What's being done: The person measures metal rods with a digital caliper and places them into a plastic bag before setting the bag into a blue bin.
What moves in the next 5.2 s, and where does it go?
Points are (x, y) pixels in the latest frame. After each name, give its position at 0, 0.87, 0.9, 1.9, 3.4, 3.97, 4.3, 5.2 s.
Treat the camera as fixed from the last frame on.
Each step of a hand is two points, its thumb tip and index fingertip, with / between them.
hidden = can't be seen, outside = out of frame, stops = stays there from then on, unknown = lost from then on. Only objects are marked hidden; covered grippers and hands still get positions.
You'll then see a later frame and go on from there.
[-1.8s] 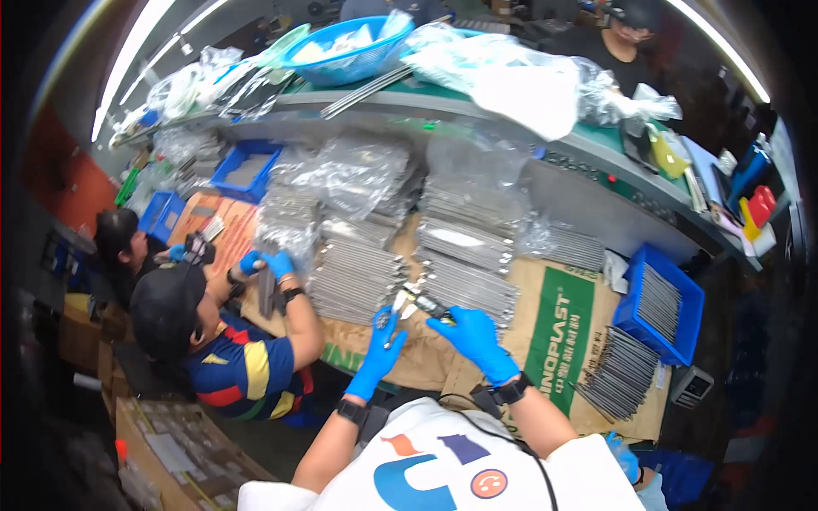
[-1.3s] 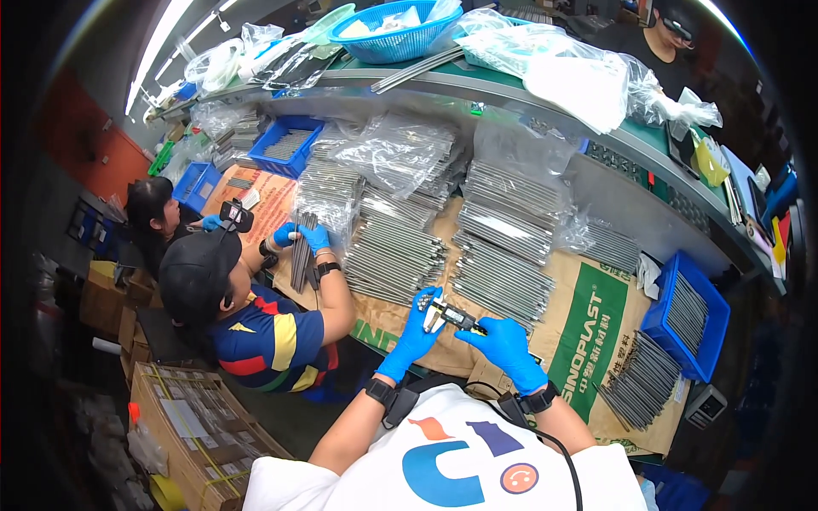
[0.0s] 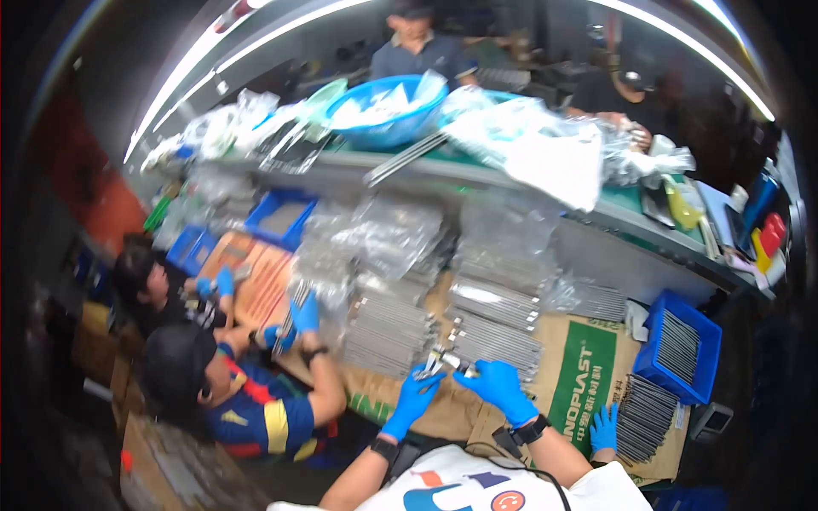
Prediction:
digital caliper: (455, 364) (513, 376) (514, 378) (503, 414) (517, 382) (529, 379) (537, 376) (548, 378)
small bunch of metal rods: (424, 376) (461, 345) (462, 346) (379, 345) hidden hidden hidden hidden
left hand: (436, 386)/(442, 373) (455, 360)/(459, 362) (456, 359)/(460, 361) (383, 354)/(384, 339) (377, 406)/(370, 391) (378, 410)/(368, 398) (409, 385)/(406, 374) (464, 387)/(471, 377)
right hand: (452, 379)/(475, 378) (503, 387)/(516, 393) (506, 390)/(519, 398) (495, 426)/(508, 434) (512, 400)/(520, 399) (526, 395)/(535, 398) (531, 395)/(539, 399) (542, 391)/(550, 397)

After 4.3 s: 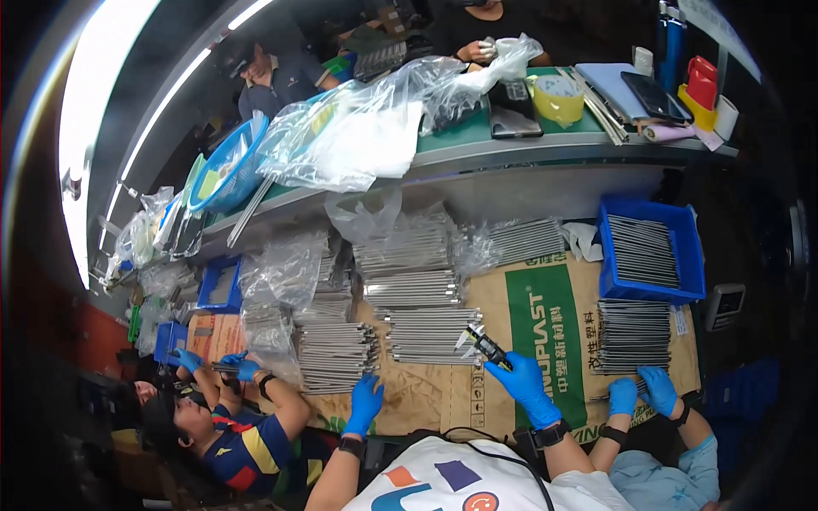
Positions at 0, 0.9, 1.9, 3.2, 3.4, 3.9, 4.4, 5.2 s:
digital caliper: (486, 346) (498, 346) (468, 346) (436, 357) (430, 351) (411, 371) stops
small bunch of metal rods: hidden (435, 367) (442, 386) (393, 390) (389, 392) (395, 401) (396, 402) (387, 422)
left hand: (381, 387)/(375, 378) (432, 373)/(435, 361) (440, 391)/(447, 378) (404, 388)/(406, 374) (401, 389)/(403, 376) (405, 398)/(405, 387) (406, 396)/(404, 387) (399, 413)/(396, 400)
right hand: (483, 369)/(499, 369) (494, 363)/(508, 364) (466, 364)/(481, 364) (440, 382)/(448, 358) (435, 372)/(443, 347) (421, 390)/(435, 374) (422, 395)/(443, 383) (423, 393)/(443, 379)

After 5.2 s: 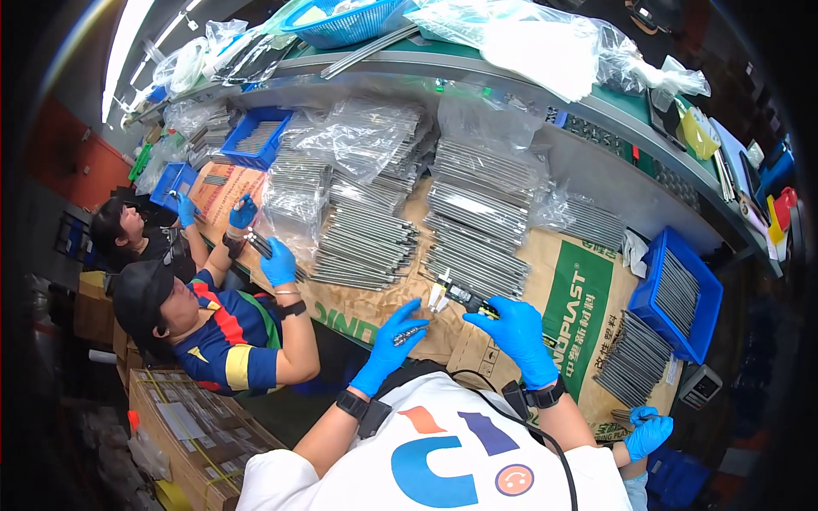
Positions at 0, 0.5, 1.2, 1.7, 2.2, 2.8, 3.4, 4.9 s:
digital caliper: (463, 296) (450, 298) (456, 304) (460, 296) (448, 294) (453, 304) (435, 279) (450, 287)
small bunch of metal rods: (405, 336) (410, 322) (416, 322) (406, 337) (409, 315) (416, 321) (402, 324) (392, 324)
left hand: (421, 331)/(424, 316) (426, 320)/(421, 299) (433, 325)/(430, 302) (420, 330)/(415, 297) (431, 315)/(423, 295) (433, 322)/(428, 297) (416, 318)/(410, 288) (412, 330)/(403, 295)
right hand: (468, 319)/(490, 313) (455, 319)/(475, 314) (461, 326)/(483, 321) (466, 317)/(488, 313) (453, 314)/(475, 310) (458, 326)/(484, 322) (439, 299)/(463, 293) (454, 310)/(479, 304)

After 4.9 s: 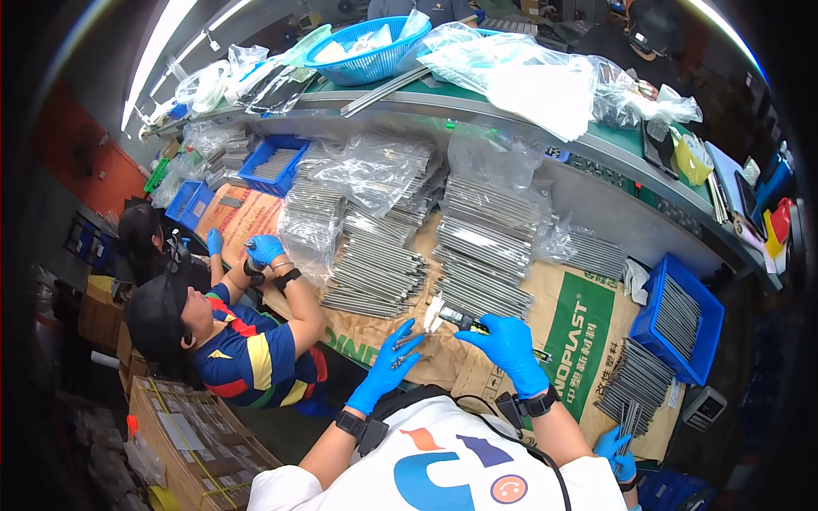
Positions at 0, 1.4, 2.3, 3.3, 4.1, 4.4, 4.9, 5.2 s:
digital caliper: (456, 317) (442, 333) (432, 313) (442, 340) (435, 312) (442, 325) (440, 339) (443, 341)
small bunch of metal rods: (400, 350) (411, 343) (406, 340) (414, 342) (408, 339) (401, 327) (410, 331) (410, 329)
left hand: (419, 357)/(412, 323) (428, 344)/(419, 321) (419, 343)/(423, 325) (435, 350)/(424, 318) (422, 347)/(423, 324) (423, 336)/(416, 308) (431, 344)/(424, 313) (436, 349)/(427, 315)
right hand: (460, 338)/(483, 333) (445, 352)/(468, 349) (434, 331)/(456, 325) (445, 360)/(472, 357) (437, 328)/(462, 325) (445, 344)/(467, 341) (442, 360)/(468, 357) (446, 362)/(472, 359)

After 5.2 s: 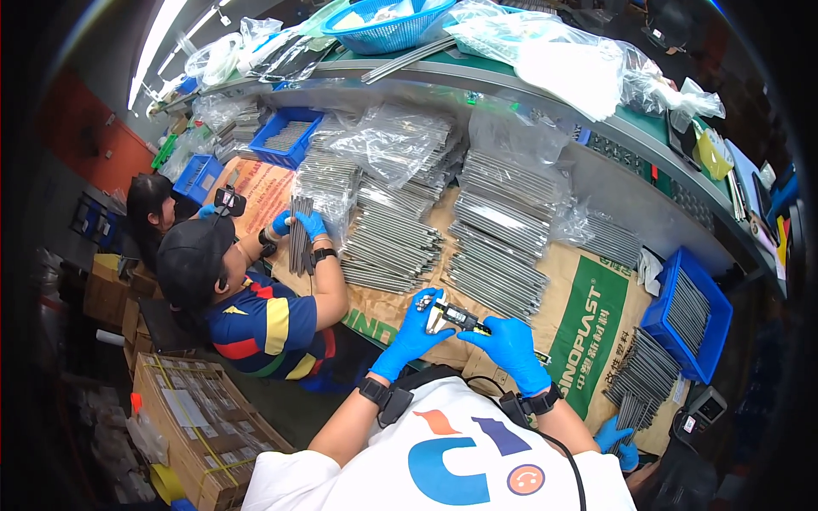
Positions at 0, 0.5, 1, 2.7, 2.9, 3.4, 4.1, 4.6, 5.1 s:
digital caliper: (458, 317) (471, 293) (492, 273) (543, 319) (561, 330) (566, 372) (551, 385) (521, 333) (507, 309)
small bunch of metal rods: (424, 304) (406, 312) (439, 286) hidden hidden hidden hidden hidden hidden
small bunch of metal rods: hidden hidden hidden hidden hidden (481, 307) (474, 326) (428, 308) (429, 310)
left hand: (449, 325)/(442, 290) (432, 331)/(434, 306) (447, 302)/(458, 297) (436, 309)/(441, 292) (485, 310)/(499, 295) (485, 315)/(494, 306) (477, 326)/(485, 322) (442, 311)/(443, 300) (446, 311)/(452, 300)
right hand: (461, 339)/(487, 337) (474, 315)/(501, 314) (493, 291)/(509, 297) (538, 336)/(551, 347) (553, 342)/(564, 353) (556, 385)/(565, 393) (544, 397)/(553, 402) (516, 351)/(529, 356) (503, 334)/(518, 333)

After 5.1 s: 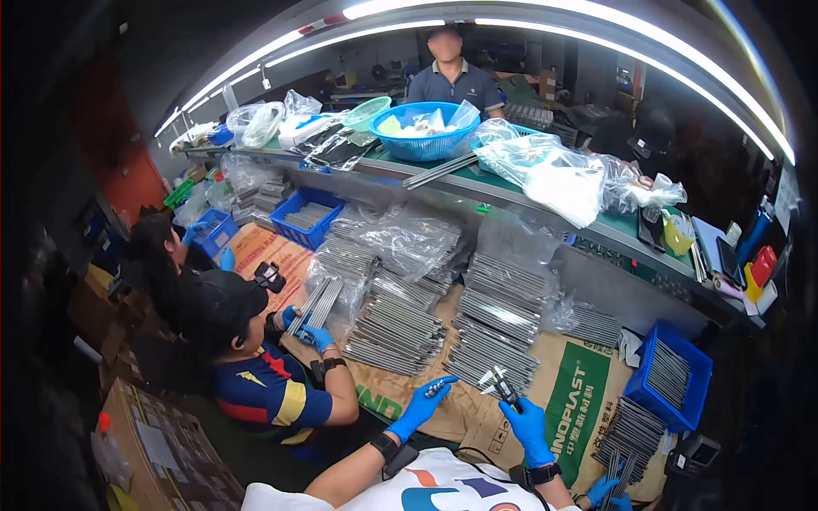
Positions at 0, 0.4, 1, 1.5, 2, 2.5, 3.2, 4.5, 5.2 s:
digital caliper: (504, 387) (495, 394) (490, 394) (480, 397) (474, 383) (472, 374) (480, 380) (470, 376) (471, 384)
small bunch of metal rods: (435, 388) (432, 388) (424, 389) (417, 391) (425, 388) (435, 388) (442, 396) (431, 395) (434, 397)
left hand: (449, 389)/(455, 380) (442, 388)/(445, 375) (438, 389)/(441, 377) (433, 393)/(435, 380) (439, 388)/(441, 375) (449, 389)/(450, 378) (455, 397)/(455, 387) (444, 395)/(442, 376) (450, 397)/(449, 379)
right hand: (500, 407)/(512, 408) (496, 410)/(510, 414) (492, 409)/(503, 411) (480, 412)/(490, 413) (473, 400)/(483, 393) (474, 390)/(486, 389) (483, 397)/(502, 400) (474, 392)/(489, 393) (472, 399)/(490, 403)

